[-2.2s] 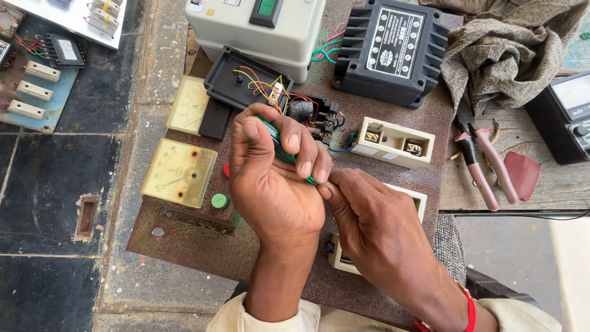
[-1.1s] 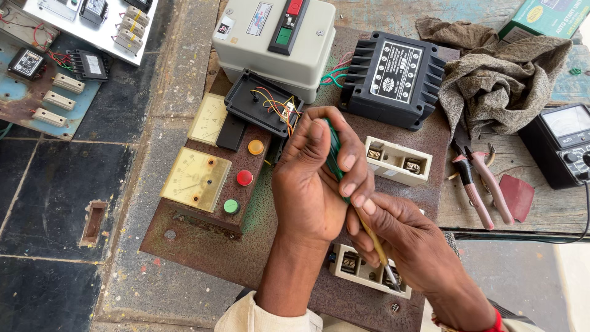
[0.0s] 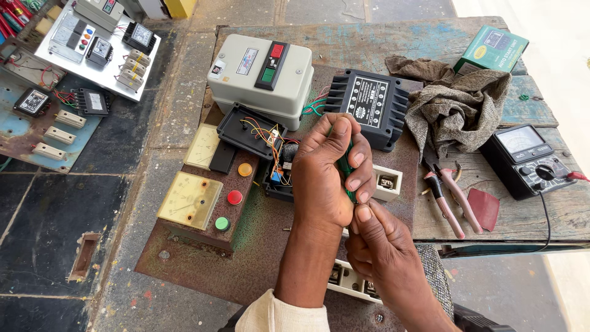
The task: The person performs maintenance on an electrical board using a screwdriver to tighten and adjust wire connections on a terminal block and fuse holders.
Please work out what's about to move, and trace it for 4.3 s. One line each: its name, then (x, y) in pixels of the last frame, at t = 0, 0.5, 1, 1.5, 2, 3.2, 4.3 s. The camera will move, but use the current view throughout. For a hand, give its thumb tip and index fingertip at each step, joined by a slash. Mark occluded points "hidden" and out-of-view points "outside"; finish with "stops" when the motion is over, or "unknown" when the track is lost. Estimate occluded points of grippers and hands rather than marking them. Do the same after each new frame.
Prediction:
green screwdriver handle: (346, 166) (334, 163) (351, 153) (373, 153) (382, 161) (403, 81) (340, 112)
yellow-sleeved screwdriver shaft: hidden (348, 226) (364, 234) (380, 242) (385, 241) (343, 137) (323, 147)
left hand: (339, 119)/(350, 130) (318, 138)/(341, 145) (353, 107)/(356, 120) (376, 106)/(381, 123) (385, 111)/(389, 125) (317, 150)/(318, 131) (323, 150)/(323, 137)
right hand: (362, 210)/(356, 232) (364, 218)/(358, 242) (355, 187)/(349, 204) (384, 189)/(376, 208) (392, 196)/(383, 215) (370, 106)/(380, 77) (320, 140)/(317, 114)

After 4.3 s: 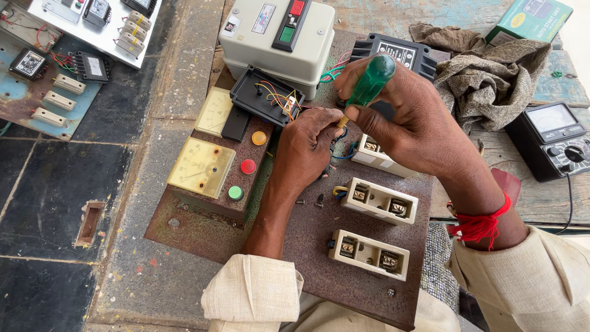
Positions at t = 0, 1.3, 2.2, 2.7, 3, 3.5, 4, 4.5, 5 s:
green screwdriver handle: (371, 81) (469, 93) (452, 137) (450, 127) (456, 132) (446, 131) (458, 128) (449, 132) (545, 122)
yellow-sleeved screwdriver shaft: (343, 123) (415, 144) (423, 154) hidden hidden hidden (424, 144) (409, 151) (419, 160)
pink-handled pliers: hidden hidden (465, 162) (494, 166) (482, 164) outside (473, 170) (483, 169) (510, 173)
left hand: (339, 127)/(340, 113) (412, 152)/(411, 134) (409, 167)/(407, 158) (413, 146)/(401, 143) (417, 151)/(406, 148) (411, 147)/(399, 146) (407, 154)/(399, 143) (392, 168)/(386, 159) (408, 169)/(401, 173)
right hand: (344, 113)/(344, 82) (458, 93)/(483, 57) (438, 180)/(465, 156) (452, 213)/(461, 183) (443, 213)/(454, 176) (474, 216)/(498, 190) (443, 222)/(447, 184) (459, 193)/(485, 178) (563, 108)/(570, 98)

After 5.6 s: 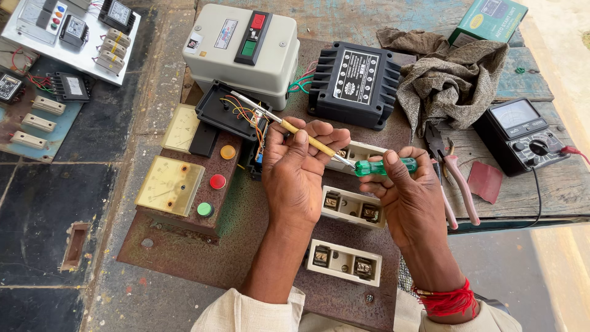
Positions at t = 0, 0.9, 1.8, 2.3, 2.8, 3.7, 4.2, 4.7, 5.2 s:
green screwdriver handle: (384, 167) (428, 173) (473, 162) (503, 155) (503, 163) (446, 110) (407, 74) (352, 47) (342, 53)
yellow-sleeved screwdriver shaft: (295, 131) (349, 147) (458, 182) (451, 177) (459, 177) (460, 191) (367, 131) (310, 105) (304, 107)
left hand: (302, 130)/(301, 125) (371, 150)/(372, 146) (420, 193)/(424, 201) (441, 180)/(443, 169) (452, 176)/(454, 172) (460, 194)/(462, 203) (365, 134)/(363, 120) (293, 139)/(296, 135) (293, 141)/(297, 140)
right hand: (395, 156)/(398, 153) (458, 154)/(440, 162) (587, 112)/(556, 157) (519, 112)/(500, 150) (519, 125)/(507, 157) (517, 135)/(513, 172) (381, 93)/(417, 30) (333, 71)/(361, 16) (322, 78)/(347, 18)

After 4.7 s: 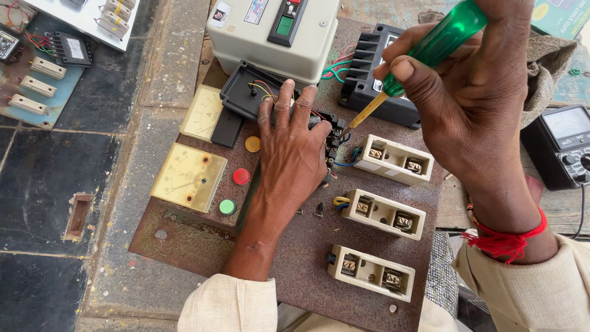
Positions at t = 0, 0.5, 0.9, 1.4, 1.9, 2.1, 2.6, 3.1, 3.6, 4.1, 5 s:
green screwdriver handle: (435, 46) (421, 53) (417, 62) (418, 66) (406, 64) (405, 66) (401, 74) (401, 65) (402, 73) (405, 67) (416, 84)
yellow-sleeved screwdriver shaft: (365, 113) (358, 115) (358, 118) (359, 120) (358, 116) (360, 118) (357, 123) (358, 119) (358, 124) (358, 121) (362, 130)
left hand: (320, 138)/(324, 133) (320, 139)/(324, 139) (319, 142)/(329, 136) (318, 140)/(328, 137) (320, 140)/(329, 134) (320, 140)/(329, 135) (321, 139)/(328, 135) (322, 138)/(330, 134) (320, 141)/(328, 136) (321, 138)/(329, 135) (290, 127)/(296, 108)
right hand: (398, 73)/(464, 7) (384, 79)/(443, 8) (380, 93)/(426, 32) (384, 97)/(431, 34) (373, 82)/(406, 21) (375, 83)/(408, 19) (368, 87)/(396, 16) (363, 85)/(389, 17) (371, 84)/(400, 24) (393, 83)/(407, 24) (367, 89)/(411, 23)

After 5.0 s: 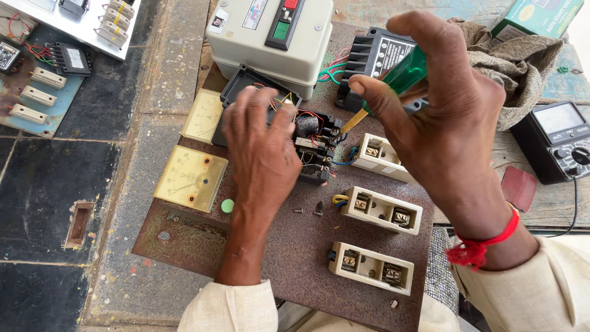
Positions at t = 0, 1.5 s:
black plastic cover with wires: (258, 94) (259, 107)
left hand: (285, 125)/(290, 107) (238, 108)/(235, 95)
right hand: (356, 83)/(394, 19) (369, 78)/(392, 35)

